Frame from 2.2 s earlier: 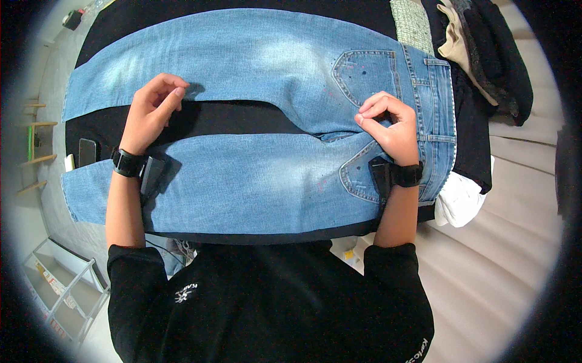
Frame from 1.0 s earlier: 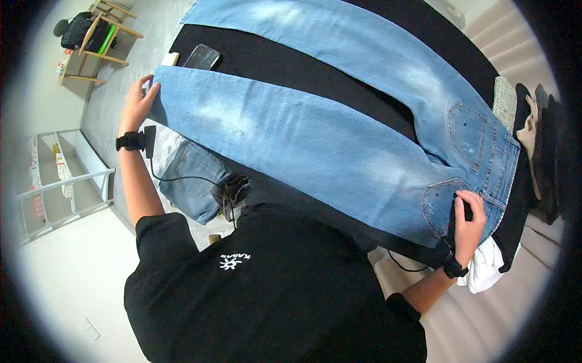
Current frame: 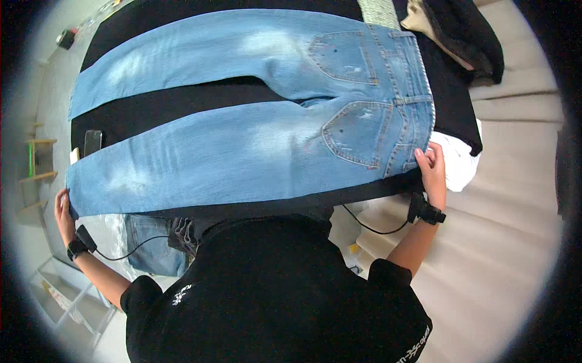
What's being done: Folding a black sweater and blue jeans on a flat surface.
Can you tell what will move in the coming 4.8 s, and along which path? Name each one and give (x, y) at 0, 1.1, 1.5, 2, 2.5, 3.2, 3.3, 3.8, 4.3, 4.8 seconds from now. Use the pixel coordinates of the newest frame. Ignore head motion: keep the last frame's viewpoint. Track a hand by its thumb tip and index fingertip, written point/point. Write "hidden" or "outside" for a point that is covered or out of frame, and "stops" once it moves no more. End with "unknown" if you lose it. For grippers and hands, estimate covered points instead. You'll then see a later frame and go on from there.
light blue jeans: (268, 145) (240, 130) (251, 55) (252, 57) (243, 58) (249, 49) (247, 47) (251, 93) (251, 99) (246, 101)
left hand: (64, 197)/(66, 190) (23, 151)/(21, 140) (61, 90)/(63, 102) (74, 93)/(72, 102) (69, 92)/(64, 102) (51, 89)/(49, 104) (40, 97)/(40, 112) (74, 116)/(73, 120) (71, 130)/(74, 134) (76, 52)/(73, 43)
right hand: (418, 152)/(427, 144) (471, 106)/(469, 96) (423, 55)/(424, 58) (408, 64)/(419, 64) (407, 55)/(416, 59) (439, 50)/(446, 53) (446, 51)/(451, 54) (399, 79)/(403, 81) (401, 97)/(404, 89) (398, 95)/(399, 92)

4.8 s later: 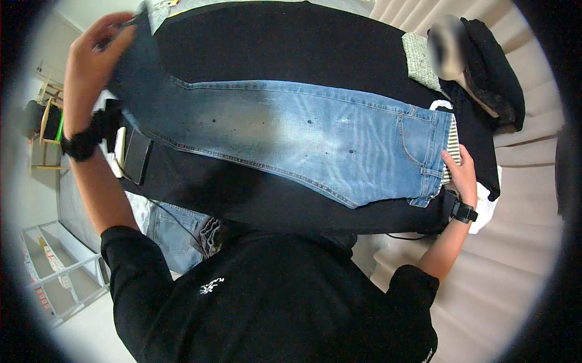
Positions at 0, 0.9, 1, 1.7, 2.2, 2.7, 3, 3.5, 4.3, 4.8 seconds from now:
light blue jeans: (291, 132) (334, 141) (336, 142) (338, 144) (340, 145) (334, 142) (332, 141) (276, 137) (265, 131) (263, 130)
left hand: (131, 33)/(129, 22) (287, 103)/(286, 96) (291, 97)/(288, 91) (307, 104)/(306, 96) (252, 99)/(246, 90) (269, 152)/(279, 117) (271, 149)/(275, 118) (193, 98)/(209, 95) (182, 99)/(180, 87) (202, 112)/(192, 108)
right hand: (445, 153)/(446, 149) (445, 169)/(453, 155) (446, 173)/(455, 158) (445, 173)/(453, 158) (444, 172)/(459, 159) (450, 177)/(453, 169) (445, 174)/(460, 163) (363, 147)/(365, 118) (330, 155)/(339, 119) (331, 150)/(343, 116)

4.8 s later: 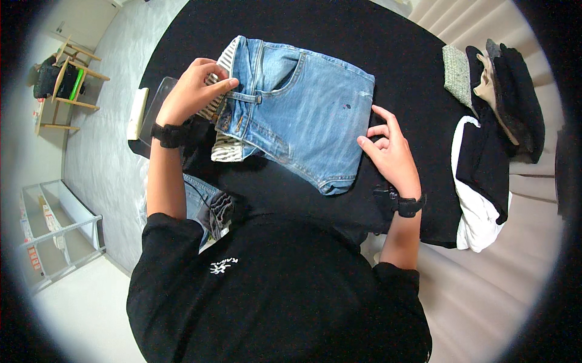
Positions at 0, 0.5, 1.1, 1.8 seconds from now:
left hand: (234, 83)/(222, 78) (229, 84)/(221, 85) (228, 76)/(212, 61) (232, 88)/(219, 78)
right hand: (361, 141)/(376, 110) (359, 139)/(374, 105) (361, 124)/(371, 100) (358, 127)/(375, 98)

